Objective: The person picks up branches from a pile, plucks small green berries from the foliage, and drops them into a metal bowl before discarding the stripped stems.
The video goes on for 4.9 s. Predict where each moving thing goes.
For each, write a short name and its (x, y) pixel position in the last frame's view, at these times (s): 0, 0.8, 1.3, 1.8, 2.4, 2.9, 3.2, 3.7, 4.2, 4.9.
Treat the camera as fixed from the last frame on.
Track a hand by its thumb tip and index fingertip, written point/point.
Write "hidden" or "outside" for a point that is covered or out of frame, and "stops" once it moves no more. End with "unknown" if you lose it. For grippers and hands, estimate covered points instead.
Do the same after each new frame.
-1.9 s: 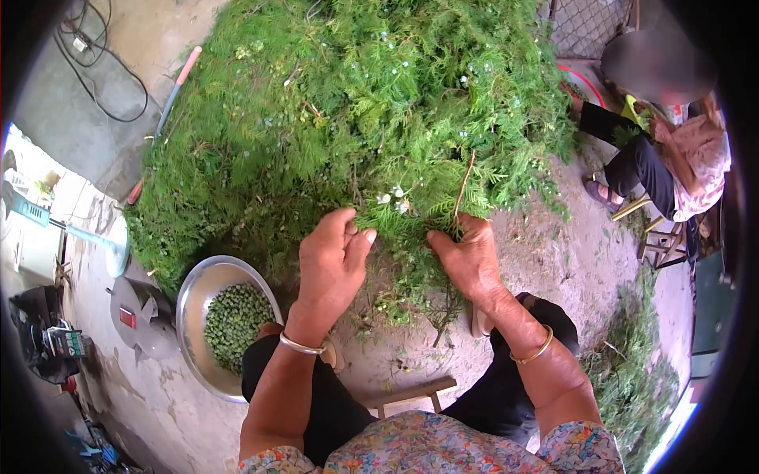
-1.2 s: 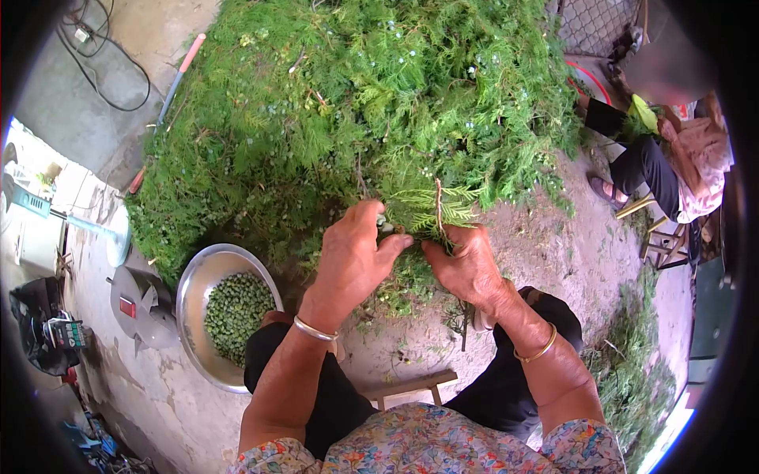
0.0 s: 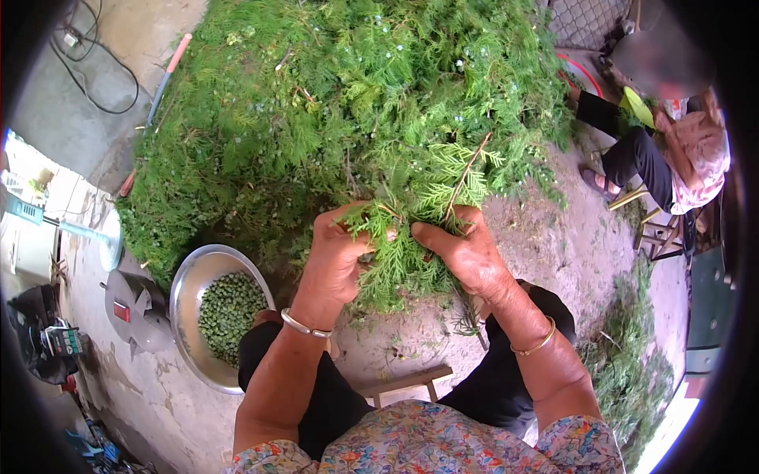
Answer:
bunch of green cypress sprigs: (427, 225) (492, 216) (502, 219) (438, 252) (471, 234) (506, 228) (501, 222) (492, 225) (409, 255) (433, 245)
handful of green berries: (308, 215) (334, 218) (302, 223) (276, 222) (249, 221) hidden hidden hidden hidden hidden
left hand: (385, 230)/(388, 210) (319, 193)/(337, 197) (296, 197)/(307, 199) (388, 223)/(386, 209) (239, 199)/(249, 193) (196, 296)/(180, 287) (308, 263)/(304, 240) (389, 227)/(387, 221) (377, 227)/(378, 217) (295, 190)/(301, 194)
right hand: (415, 231)/(410, 229) (514, 170)/(479, 199) (506, 199)/(496, 221) (424, 218)/(431, 261) (484, 208)/(466, 233) (517, 188)/(499, 211) (513, 188)/(497, 208) (502, 166)/(489, 192) (397, 254)/(381, 226) (415, 226)/(410, 242)

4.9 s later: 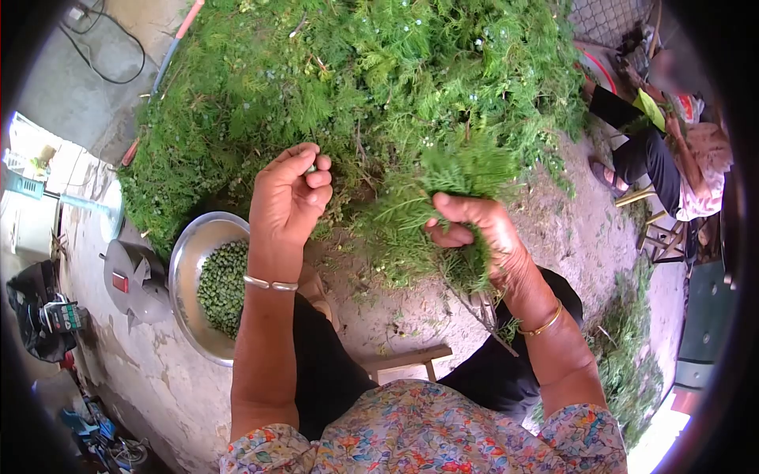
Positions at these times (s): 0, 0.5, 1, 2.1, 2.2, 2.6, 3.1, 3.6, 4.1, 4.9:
bunch of green cypress sprigs: (453, 213) (472, 215) (471, 218) (545, 230) (545, 235) (529, 231) (491, 220) (499, 214) (531, 195) (542, 186)
left hand: (310, 148)/(317, 153) (403, 208)/(411, 212) (356, 170)/(373, 183) (190, 272)/(189, 268) (195, 287)/(184, 279) (364, 236)/(371, 227) (410, 212)/(413, 192) (303, 189)/(305, 173) (214, 267)/(212, 251) (388, 249)/(392, 236)
right hand: (437, 191)/(428, 209) (473, 181)/(473, 215) (480, 195)/(487, 220) (571, 171)/(561, 228) (565, 183)/(564, 236) (568, 187)/(539, 222) (507, 170)/(459, 200) (531, 151)/(503, 170) (513, 147)/(506, 165) (539, 156)/(530, 177)

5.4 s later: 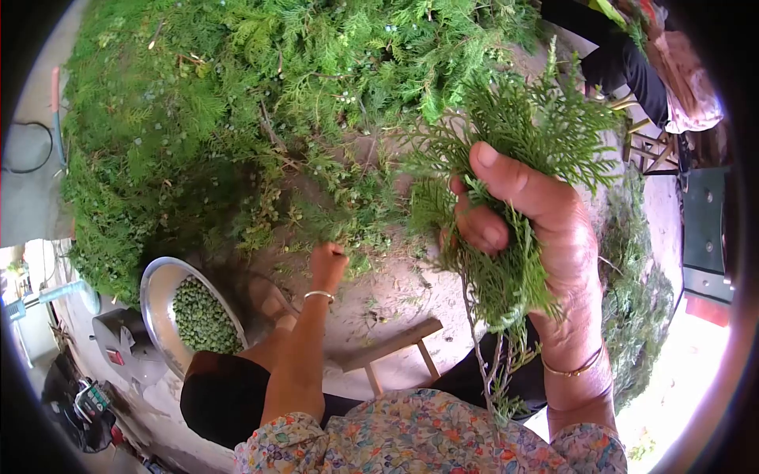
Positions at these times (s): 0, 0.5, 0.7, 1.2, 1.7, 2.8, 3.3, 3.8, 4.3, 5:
bunch of green cypress sprigs: (510, 201) (455, 224) (398, 242) (399, 223) (397, 257) (352, 274) (349, 257) (375, 255) (510, 161) (506, 188)
small cypress sprig: (338, 235) (247, 212) (211, 198) (322, 218) (304, 231) hidden hidden hidden hidden hidden
left hand: (342, 256)/(339, 252) (247, 224)/(251, 213) (186, 243)/(188, 218) (348, 296)/(343, 255) (206, 250)/(253, 227) (228, 235)/(225, 230) (311, 283)/(307, 263) (257, 284)/(271, 269) (145, 308)/(147, 297) (317, 266)/(312, 238)
right hand: (484, 141)/(469, 170) (416, 170)/(411, 183) (356, 212)/(347, 219) (351, 200)/(326, 202) (331, 262)/(315, 202) (325, 305)/(317, 263) (335, 284)/(328, 263) (338, 285)/(325, 243) (454, 152)/(457, 128) (469, 182)/(477, 158)

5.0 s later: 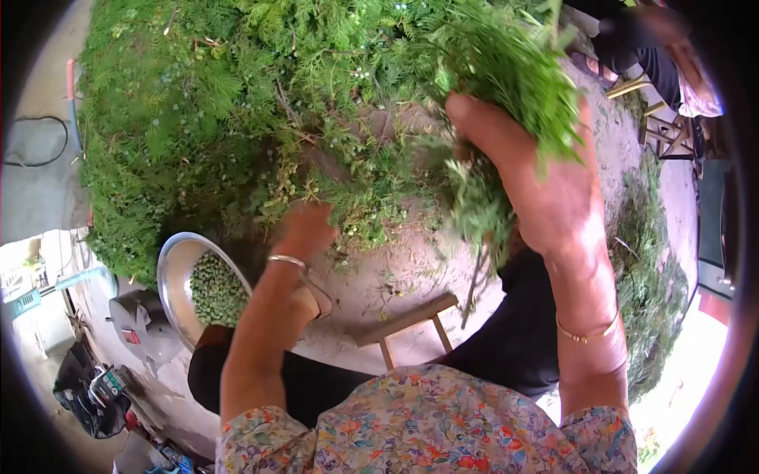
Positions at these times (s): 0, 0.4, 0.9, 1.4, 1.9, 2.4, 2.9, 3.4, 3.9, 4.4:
bunch of green cypress sprigs: (504, 118) (547, 114) (505, 128) (404, 138) (362, 137) (373, 121) (361, 129) (364, 141) (379, 144) (367, 143)
forked cypress twig with berries: hidden (342, 143) (332, 169) (248, 250) (231, 165) (245, 136) (246, 128) stops
left hand: (332, 234)/(328, 206) (370, 170)/(351, 147) (321, 157)/(321, 154) (168, 224)/(227, 218) (180, 158)/(227, 131) (118, 187)/(129, 174) (280, 172)/(252, 165) (261, 168)/(268, 169) (175, 174)/(183, 165) (319, 188)/(299, 180)
right hand: (466, 111)/(474, 94) (483, 110)/(488, 108) (451, 136)/(469, 117) (347, 150)/(343, 98) (298, 153)/(356, 103) (308, 121)/(340, 88) (305, 114)/(341, 99) (294, 181)/(353, 120) (326, 178)/(342, 128) (327, 178)/(332, 130)

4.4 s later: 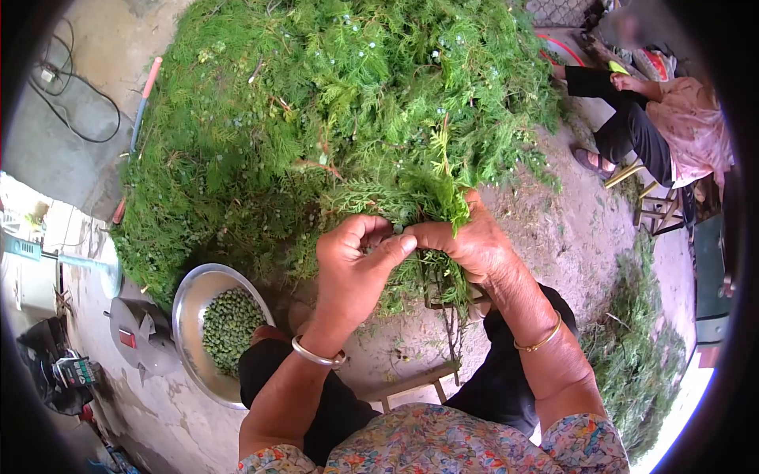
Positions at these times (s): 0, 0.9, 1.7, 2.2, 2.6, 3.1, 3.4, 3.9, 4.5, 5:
bunch of green cypress sprigs: (433, 219) (423, 223) (423, 232) (433, 227) (442, 212) (425, 216) (423, 228) (444, 210) (426, 221) (434, 223)
forked cypress twig with berries: (358, 192) (346, 201) (347, 206) (355, 195) (364, 179) (343, 196) (340, 222) (369, 173) (345, 197) (349, 207)
handful of green berries: hidden hidden hidden (314, 221) (288, 246) hidden hidden hidden (342, 241) hidden
left hand: (406, 240)/(392, 234) (392, 227)/(384, 220) (394, 240)/(387, 228) (297, 208)/(324, 199) (289, 215)/(300, 219) (298, 225)/(307, 224) (273, 212)/(274, 214) (301, 221)/(304, 222) (334, 215)/(340, 210) (294, 208)/(294, 197)
right hand: (409, 236)/(411, 208) (402, 242)/(404, 229) (405, 251)/(403, 231) (403, 237)/(413, 210) (409, 207)/(412, 214) (393, 220)/(400, 212) (395, 232)/(398, 210) (408, 205)/(412, 194) (390, 227)/(393, 206) (400, 229)/(398, 204)

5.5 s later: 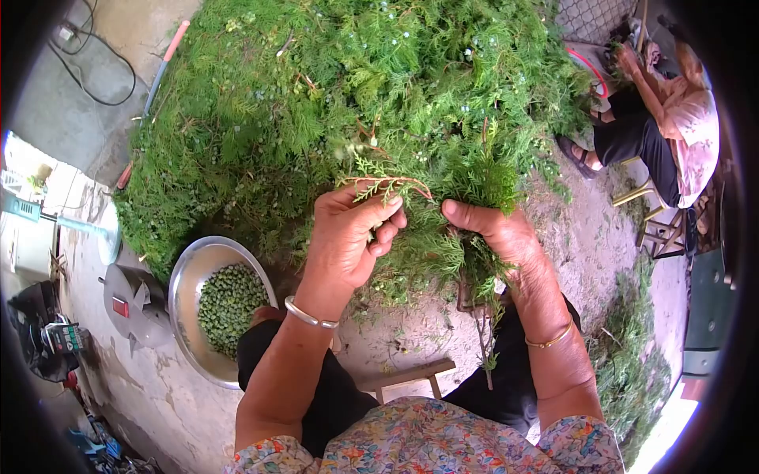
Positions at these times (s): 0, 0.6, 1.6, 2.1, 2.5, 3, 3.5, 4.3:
bunch of green cypress sprigs: (474, 211) (469, 211) (514, 205) (507, 204) (479, 208) (461, 214) stops
forked cypress twig with berries: (394, 173) (388, 183) (446, 149) (428, 157) (383, 183) (359, 206) (366, 207) (371, 215)
handful of green berries: hidden hidden (359, 223) (286, 195) (193, 264) hidden hidden hidden
left hand: (393, 195)/(394, 189) (388, 194)/(385, 191) (359, 179)/(374, 195) (284, 165)/(293, 166) (180, 239)/(192, 239) (247, 250)/(238, 214) (330, 213)/(329, 176) (310, 205)/(309, 200)
right hand: (444, 204)/(445, 192) (440, 212)/(437, 195) (494, 192)/(487, 199) (477, 200)/(477, 199) (444, 214)/(448, 191) (427, 227)/(433, 201) (429, 223)/(446, 191) (431, 226)/(454, 201)

